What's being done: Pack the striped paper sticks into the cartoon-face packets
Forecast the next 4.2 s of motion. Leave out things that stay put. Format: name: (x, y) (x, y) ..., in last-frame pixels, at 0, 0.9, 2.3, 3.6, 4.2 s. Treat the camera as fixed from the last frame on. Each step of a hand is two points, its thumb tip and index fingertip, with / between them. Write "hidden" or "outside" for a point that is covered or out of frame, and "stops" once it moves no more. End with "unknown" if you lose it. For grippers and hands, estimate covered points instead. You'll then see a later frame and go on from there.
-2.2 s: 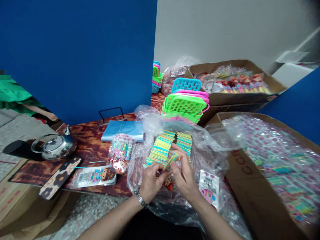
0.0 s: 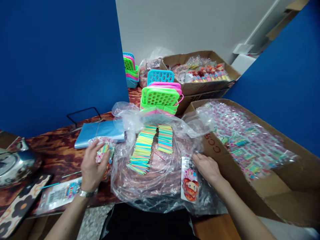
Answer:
cartoon-face packet: (190, 180) (148, 185) (145, 199) (147, 190) (148, 181)
bunch of striped paper sticks: hidden hidden hidden (167, 141) (163, 147)
left hand: (109, 152)/(105, 144) (155, 179)/(156, 184) (156, 189)/(150, 192) (156, 177)/(150, 181) (153, 172)/(150, 177)
right hand: (196, 159)/(194, 161) (162, 167)/(160, 171) (166, 149)/(164, 148) (169, 144)/(166, 142) (161, 152)/(157, 152)

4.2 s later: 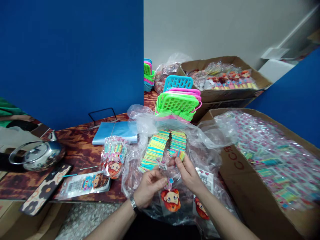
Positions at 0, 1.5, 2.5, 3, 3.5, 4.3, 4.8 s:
cartoon-face packet: (169, 189) (161, 177) (116, 162) stops
cartoon-face packet: (203, 196) (203, 196) (203, 196) (210, 188) (177, 198) (169, 205) (170, 205)
bunch of striped paper sticks: (178, 155) (164, 169) (118, 154) hidden hidden hidden hidden
left hand: (167, 179)/(162, 184) (163, 176)/(162, 174) (116, 157)/(110, 150) (133, 161)/(128, 150) (180, 189)/(177, 194) (174, 194)/(167, 196) (174, 193)/(167, 195)
right hand: (175, 160)/(171, 159) (181, 165)/(177, 151) (205, 172)/(205, 169) (211, 166)/(207, 166) (187, 177)/(186, 179) (177, 153)/(175, 153) (179, 151)/(177, 153)

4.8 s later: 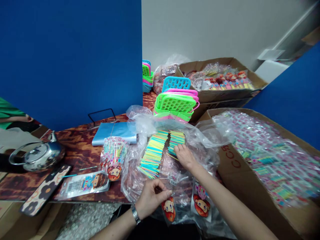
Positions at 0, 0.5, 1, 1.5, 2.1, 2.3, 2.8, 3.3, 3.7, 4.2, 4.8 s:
cartoon-face packet: (168, 203) (165, 179) (163, 181) (170, 188) (166, 191) (164, 191) (163, 190) (163, 191) (163, 188) (163, 182) (158, 178)
bunch of striped paper sticks: (174, 150) (172, 157) (172, 152) (183, 146) (178, 162) (179, 160) (178, 159) (175, 150) (179, 146) (178, 157) (163, 172)
left hand: (172, 191)/(166, 194) (166, 171)/(161, 174) (164, 171)/(159, 175) (169, 177)/(165, 178) (164, 181)/(159, 183) (164, 182)/(158, 185) (163, 183)/(158, 185) (164, 184)/(158, 187) (164, 180)/(159, 183) (165, 175)/(162, 179) (159, 177)/(161, 173)
right hand: (178, 151)/(175, 153) (170, 159)/(170, 163) (174, 153)/(174, 154) (181, 144)/(179, 146) (174, 163)/(170, 161) (174, 163)/(171, 158) (174, 161)/(171, 158) (174, 152)/(172, 149) (181, 145)/(177, 147) (179, 154)/(172, 154) (177, 167)/(171, 160)

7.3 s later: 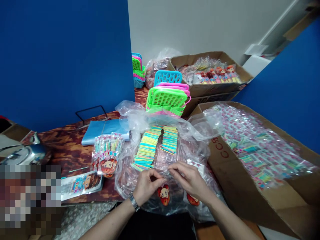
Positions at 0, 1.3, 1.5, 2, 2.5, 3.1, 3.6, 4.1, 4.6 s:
cartoon-face packet: (163, 189) (161, 192) (162, 192) (162, 196) (162, 198) (161, 188) (169, 173) (167, 190) (164, 193)
bunch of striped paper sticks: hidden (168, 146) (167, 148) (167, 155) (165, 149) (168, 146) (168, 155) (170, 153) (170, 144)
left hand: (166, 179)/(162, 182) (160, 179)/(155, 181) (159, 178)/(155, 181) (160, 181)/(154, 184) (159, 182)/(154, 185) (158, 174)/(154, 178) (166, 159)/(163, 162) (163, 174)/(161, 173) (158, 175)/(155, 179)
right hand: (174, 168)/(169, 169) (174, 146)/(172, 145) (174, 149)/(171, 147) (172, 155)/(170, 156) (169, 151)/(168, 151) (172, 150)/(169, 148) (165, 161)/(163, 162) (166, 157)/(164, 157) (172, 145)/(171, 145)

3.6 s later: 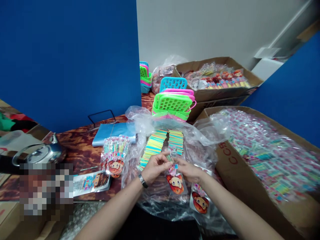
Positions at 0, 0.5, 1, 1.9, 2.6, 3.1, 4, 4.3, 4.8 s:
cartoon-face packet: (174, 175) (172, 190) (169, 193) (163, 180) (153, 175) (114, 159) stops
cartoon-face packet: (201, 195) (201, 195) (201, 195) (201, 195) (201, 195) (201, 195) (199, 192) (183, 183) (171, 190)
bunch of striped paper sticks: (174, 158) (175, 157) (176, 148) (178, 150) (160, 168) (118, 149) hidden hidden hidden
left hand: (172, 162)/(168, 164) (168, 176)/(167, 175) (164, 177)/(161, 181) (166, 173)/(162, 177) (158, 174)/(160, 171) (116, 153)/(115, 153) (120, 153)/(117, 145) (178, 183)/(177, 172) (173, 184)/(172, 187)
right hand: (170, 164)/(168, 165) (171, 159)/(169, 160) (178, 149)/(177, 149) (175, 150)/(166, 151) (168, 169)/(163, 164) (192, 165)/(189, 160) (205, 167)/(203, 166) (192, 167)/(187, 165) (177, 171)/(176, 173)

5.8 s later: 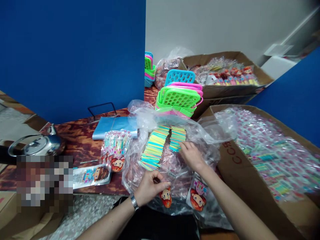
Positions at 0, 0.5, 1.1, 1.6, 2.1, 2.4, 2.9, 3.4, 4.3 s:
cartoon-face packet: (166, 191) (165, 193) (167, 181) (174, 174) (174, 179) (167, 175) (171, 185) (160, 175) (147, 178)
bunch of striped paper sticks: hidden (174, 145) (177, 153) (176, 144) (176, 165) (181, 156) (187, 152) (165, 161) (155, 165)
left hand: (171, 183)/(163, 184) (170, 185)/(164, 186) (166, 170)/(161, 172) (167, 164)/(163, 167) (174, 171)/(169, 172) (164, 170)/(159, 172) (167, 170)/(164, 173) (164, 170)/(164, 167) (151, 172)/(150, 172)
right hand: (180, 150)/(177, 144) (179, 148)/(177, 149) (175, 152)/(174, 157) (178, 149)/(176, 149) (170, 166)/(166, 165) (178, 153)/(177, 156) (186, 149)/(178, 150) (181, 159)/(177, 147) (174, 168)/(169, 159)

